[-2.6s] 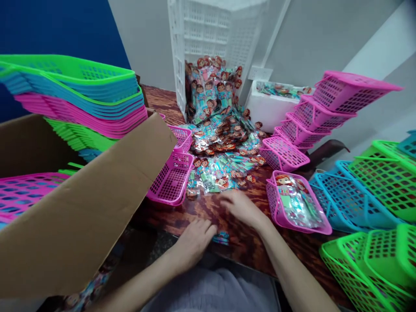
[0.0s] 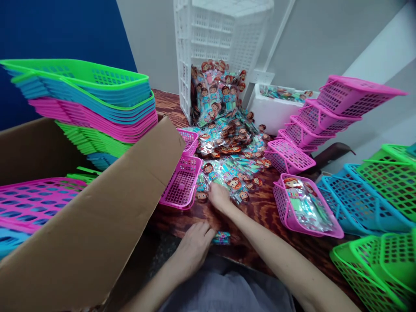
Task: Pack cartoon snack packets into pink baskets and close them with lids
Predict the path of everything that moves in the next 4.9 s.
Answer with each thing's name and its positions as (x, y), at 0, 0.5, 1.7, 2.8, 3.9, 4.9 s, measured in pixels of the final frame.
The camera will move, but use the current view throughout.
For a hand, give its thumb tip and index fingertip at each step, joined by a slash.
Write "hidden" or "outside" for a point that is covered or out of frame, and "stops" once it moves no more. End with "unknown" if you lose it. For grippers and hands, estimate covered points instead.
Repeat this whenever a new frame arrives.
stack of cartoon snack packets: (220, 237) (220, 238) (222, 231) (225, 231) (227, 235) (227, 247)
left hand: (208, 241)/(216, 238) (208, 238)/(216, 236) (210, 235)/(218, 228) (209, 235)/(223, 221) (212, 237)/(222, 228) (207, 248)/(223, 235)
right hand: (210, 193)/(208, 193) (238, 235)/(233, 237) (226, 212)/(221, 203) (228, 177)/(231, 170) (208, 167)/(206, 162) (260, 192)/(256, 186)

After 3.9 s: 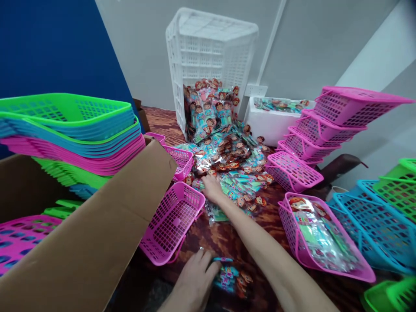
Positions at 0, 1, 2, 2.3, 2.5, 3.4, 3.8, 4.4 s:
stack of cartoon snack packets: (227, 276) (228, 296) (227, 298) (222, 290) (222, 287) (229, 288) (228, 305) (236, 283)
green cartoon snack packet: (218, 212) (218, 212) (213, 243) (221, 256) (222, 264) hidden hidden hidden
green cartoon snack packet: hidden hidden hidden hidden hidden (231, 212) (229, 279) hidden
left hand: (209, 280)/(221, 266) (203, 297)/(222, 278) (203, 301)/(221, 279) (202, 299)/(217, 278) (202, 294)/(216, 268) (204, 298)/(224, 269) (205, 296)/(227, 278) (226, 290)/(234, 274)
right hand: (204, 188)/(202, 182) (263, 217)/(259, 208) (217, 238)/(212, 235) (227, 265)/(221, 259) (233, 276)/(222, 273) (236, 221)/(232, 217) (227, 283)/(223, 276) (241, 301)/(235, 272)

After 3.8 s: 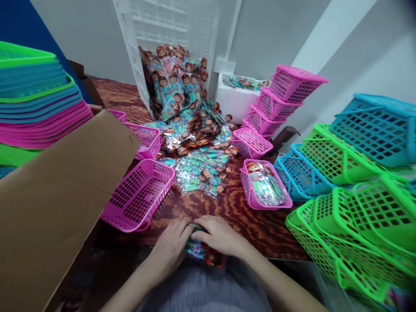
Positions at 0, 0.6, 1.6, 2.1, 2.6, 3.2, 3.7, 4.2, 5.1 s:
stack of cartoon snack packets: (197, 246) (203, 231) (262, 196) (283, 172) (268, 174) (257, 180) (257, 183) (256, 179) (253, 179)
left hand: (179, 246)/(196, 230) (196, 237)/(202, 225) (268, 202)/(262, 197) (274, 139)/(273, 160) (274, 162)/(265, 161) (253, 167)/(250, 161) (254, 163)/(255, 159) (252, 174)/(260, 167) (249, 182)/(253, 185)
right hand: (195, 231)/(192, 229) (207, 241)/(203, 224) (270, 204)/(272, 187) (299, 168)/(287, 164) (273, 168)/(273, 168) (268, 175)/(268, 175) (265, 176)/(263, 170) (258, 176)/(260, 165) (258, 174)/(258, 168)

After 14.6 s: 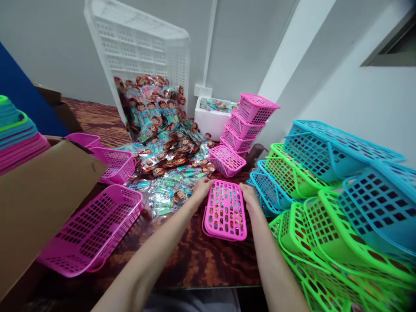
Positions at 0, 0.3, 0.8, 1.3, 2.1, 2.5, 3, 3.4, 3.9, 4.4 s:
pink plastic basket: (225, 212) (227, 214) (228, 208) (232, 207) (232, 203) (227, 212) (225, 214) (226, 216) (229, 219) (230, 219)
pink perforated lid: (226, 209) (228, 210) (229, 204) (233, 203) (233, 198) (227, 206) (226, 209) (225, 213) (229, 218) (231, 218)
right hand: (239, 182)/(236, 188) (238, 181)/(237, 191) (212, 235)/(212, 217) (221, 232)/(216, 218) (227, 228)/(220, 217) (245, 209)/(243, 209) (244, 216)/(243, 221) (238, 180)/(238, 186) (234, 180)/(234, 186) (242, 184)/(234, 186)

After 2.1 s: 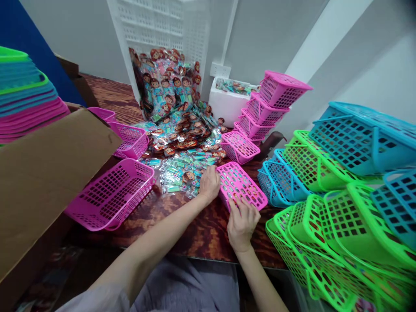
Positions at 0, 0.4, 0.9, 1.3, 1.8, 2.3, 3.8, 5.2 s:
pink plastic basket: (240, 190) (233, 197) (232, 199) (231, 201) (234, 204) (236, 204) (246, 135) (246, 135)
pink perforated lid: (240, 185) (234, 192) (232, 195) (231, 199) (234, 204) (236, 204) (248, 128) (248, 128)
loose bunch of cartoon snack packets: (182, 173) (182, 173) (182, 173) (182, 173) (182, 173) (182, 173) (182, 173) (196, 207)
left hand: (215, 172)/(219, 170) (222, 176)/(217, 180) (223, 187)/(216, 193) (229, 162)/(227, 162) (237, 167)/(232, 169) (233, 169)/(230, 171) (148, 207)/(154, 206) (195, 200)/(192, 190)
right hand: (234, 210)/(227, 199) (254, 195)/(251, 196) (252, 202)/(250, 206) (249, 167)/(248, 173) (244, 167)/(243, 173) (253, 171)/(244, 172) (247, 146)/(248, 146) (214, 214)/(206, 210)

